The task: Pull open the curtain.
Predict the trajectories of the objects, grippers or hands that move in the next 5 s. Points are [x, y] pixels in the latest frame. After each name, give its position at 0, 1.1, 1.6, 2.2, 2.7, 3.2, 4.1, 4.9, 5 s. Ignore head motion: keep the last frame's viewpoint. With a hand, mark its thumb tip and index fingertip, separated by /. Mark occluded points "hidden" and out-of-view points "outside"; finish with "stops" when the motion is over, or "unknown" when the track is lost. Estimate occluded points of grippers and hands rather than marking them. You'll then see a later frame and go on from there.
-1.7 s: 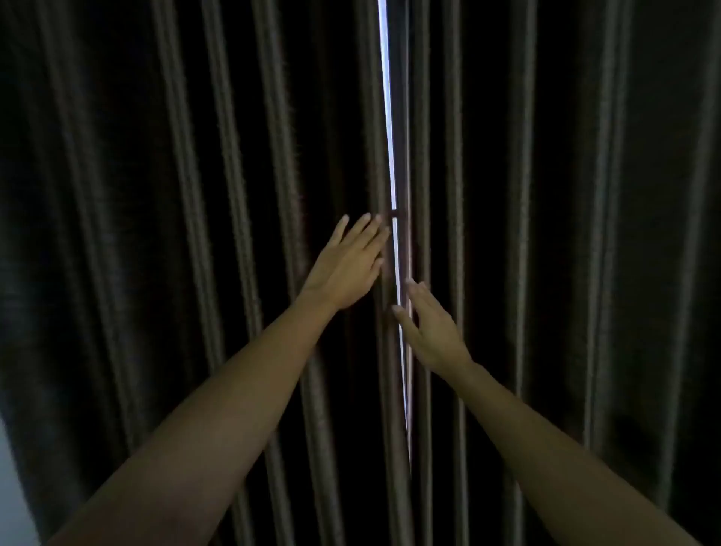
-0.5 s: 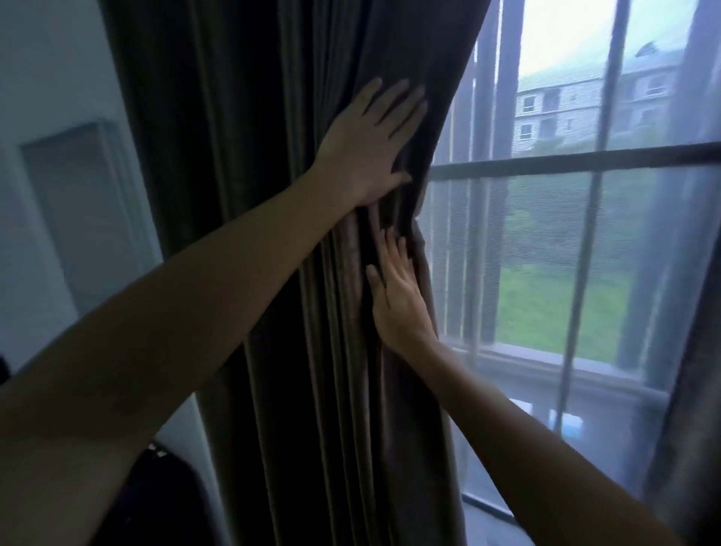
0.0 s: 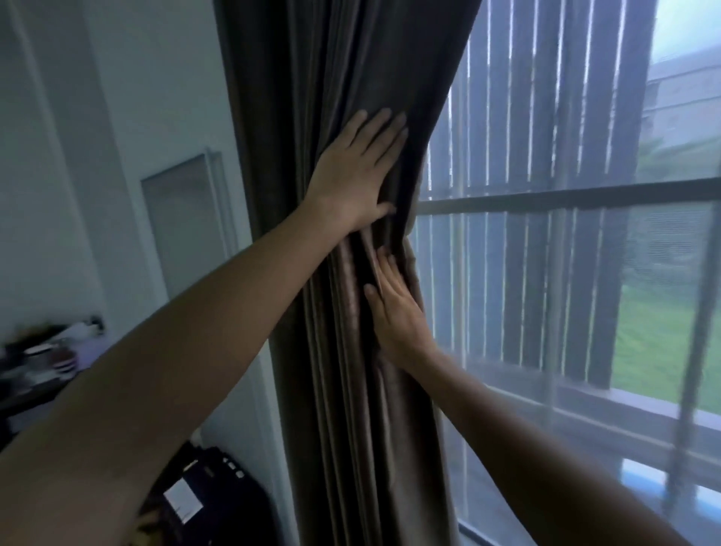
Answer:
brown curtain panel: [349, 259] [246, 258] [270, 268] [346, 257] hidden hidden hidden hidden hidden
left hand: [397, 204]/[406, 123] [267, 229]/[260, 168] [301, 200]/[297, 174] [668, 113]/[661, 38] unknown
right hand: [368, 284]/[373, 250] [259, 275]/[265, 255] [297, 305]/[299, 293] [659, 315]/[647, 282] unknown

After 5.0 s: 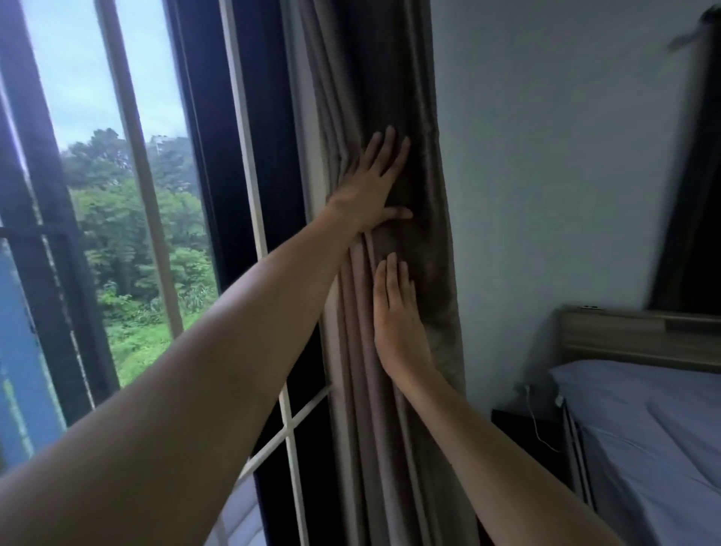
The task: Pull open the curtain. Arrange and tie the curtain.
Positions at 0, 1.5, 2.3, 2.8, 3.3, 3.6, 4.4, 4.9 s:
brown curtain panel: [394, 248] [377, 281] [363, 319] [364, 358] [346, 418] [326, 449] [334, 461] [342, 464]
left hand: [408, 217]/[403, 140] [373, 257]/[366, 163] [338, 177]/[336, 140] [412, 196]/[339, 145] [321, 355]/[308, 282] [281, 397]/[283, 303] [291, 430]/[308, 349] [320, 406]/[310, 353]
right hand: [387, 311]/[386, 264] [358, 349]/[368, 298] [390, 345]/[372, 333] [456, 296]/[438, 285] [388, 299]/[396, 277] [355, 358]/[377, 295] [365, 528]/[366, 462] outside/[342, 492]

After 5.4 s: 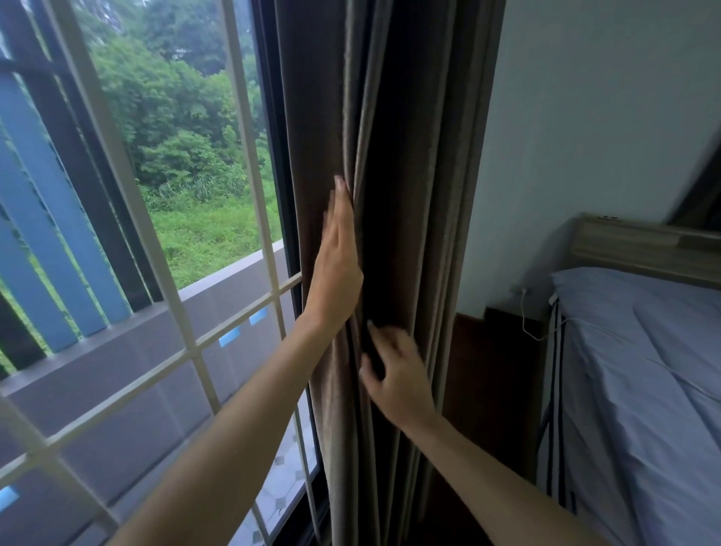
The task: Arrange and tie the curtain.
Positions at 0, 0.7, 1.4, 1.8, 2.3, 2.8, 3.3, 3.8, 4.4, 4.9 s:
brown curtain panel: [381, 259] [382, 266] [384, 271] [389, 276] [393, 265] [386, 265] [391, 267] [396, 272] [397, 260] [394, 260]
left hand: [338, 260]/[338, 185] [333, 264]/[350, 184] [346, 254]/[358, 185] [398, 244]/[363, 196] [355, 266]/[359, 199] [355, 251]/[368, 199] [358, 256]/[374, 198] [401, 241]/[374, 196] [367, 256]/[378, 200] [366, 254]/[376, 201]
right hand: [364, 354]/[370, 320] [383, 326]/[400, 279] [375, 369]/[373, 323] [373, 372]/[372, 328] [421, 266]/[445, 227] [399, 314]/[415, 266] [384, 346]/[382, 301] [383, 365]/[383, 320] [423, 305]/[431, 270] [411, 280]/[433, 241]

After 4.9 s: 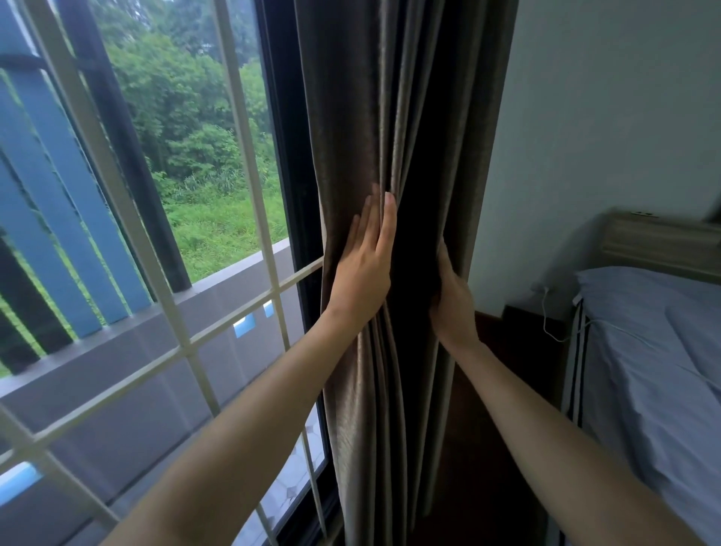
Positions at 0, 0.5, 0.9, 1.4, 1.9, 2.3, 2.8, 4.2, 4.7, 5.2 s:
brown curtain panel: [400, 259] [400, 257] [408, 259] [416, 260] [412, 251] [393, 247] [392, 239] [406, 257] [382, 273] [376, 273]
left hand: [369, 252]/[380, 197] [369, 257]/[383, 196] [397, 247]/[368, 191] [401, 251]/[391, 192] [401, 253]/[392, 193] [406, 249]/[398, 191] [413, 244]/[405, 192] [406, 329]/[400, 327] [398, 330]/[375, 327] [390, 316]/[378, 314]
right hand: [418, 280]/[443, 239] [412, 324]/[422, 277] [401, 361]/[401, 319] [405, 349]/[404, 319] [467, 284]/[462, 259] [419, 319]/[416, 290] [377, 340]/[398, 316] [400, 337]/[417, 325] [387, 349]/[378, 341] [399, 353]/[391, 349]

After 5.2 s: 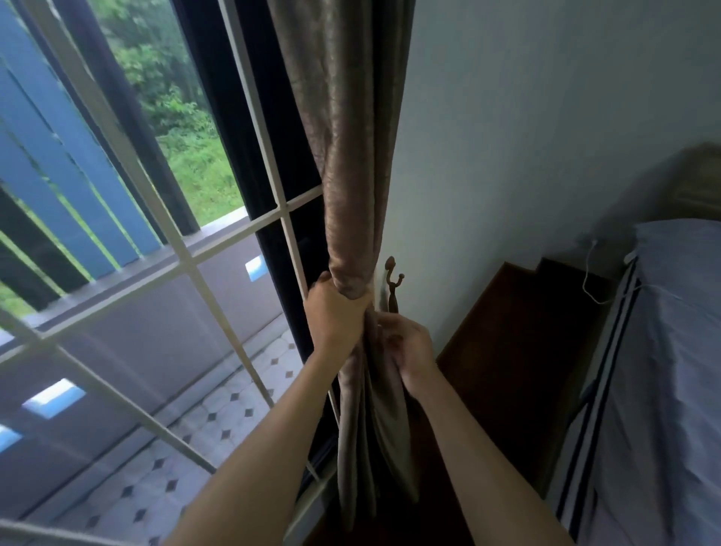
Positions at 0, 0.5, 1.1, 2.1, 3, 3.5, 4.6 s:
brown curtain panel: [355, 231] [360, 237] [370, 226] [385, 208] [389, 219] [396, 223] [409, 224]
brown fabric curtain tieback: [393, 305] [397, 326] [421, 336] [380, 360] [374, 333] [379, 330] [374, 303]
left hand: [367, 286]/[353, 283] [375, 290]/[356, 278] [385, 286]/[369, 273] [396, 285]/[368, 272] [407, 288]/[381, 280] [392, 351]/[367, 324] [383, 319]/[386, 292]
right hand: [380, 328]/[371, 323] [386, 319]/[385, 313] [409, 319]/[413, 318] [391, 337]/[390, 323] [383, 322]/[380, 318] [396, 320]/[392, 314] [397, 313]/[402, 301]

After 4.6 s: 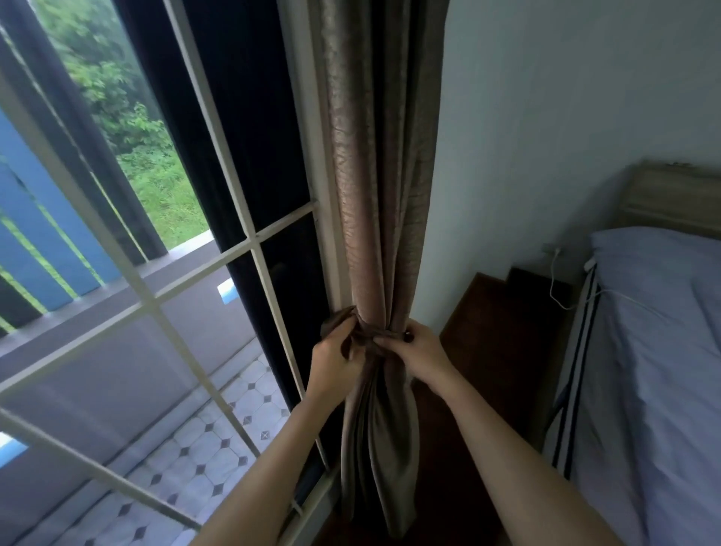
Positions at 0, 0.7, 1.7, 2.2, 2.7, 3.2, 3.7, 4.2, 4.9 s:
brown curtain panel: [383, 248] [366, 251] [353, 254] [351, 259] [353, 251] [363, 267] [357, 275] [343, 272] [348, 275]
brown fabric curtain tieback: [351, 329] hidden [401, 318] [419, 343] [429, 330] [387, 394] [367, 391] [328, 372] [313, 394]
left hand: [361, 344]/[363, 316] [387, 343]/[376, 323] [380, 343]/[365, 321] [379, 345]/[367, 325] [381, 349]/[366, 324] [387, 356]/[350, 336] [383, 384]/[369, 395] [303, 392]/[327, 368] [358, 440]/[358, 408]
right hand: [375, 337]/[380, 324] [405, 323]/[399, 313] [395, 318]/[401, 321] [412, 347]/[405, 352] [406, 314]/[412, 312] [385, 384]/[381, 376] [361, 438]/[360, 414] [348, 373]/[332, 345] [326, 368]/[329, 368]

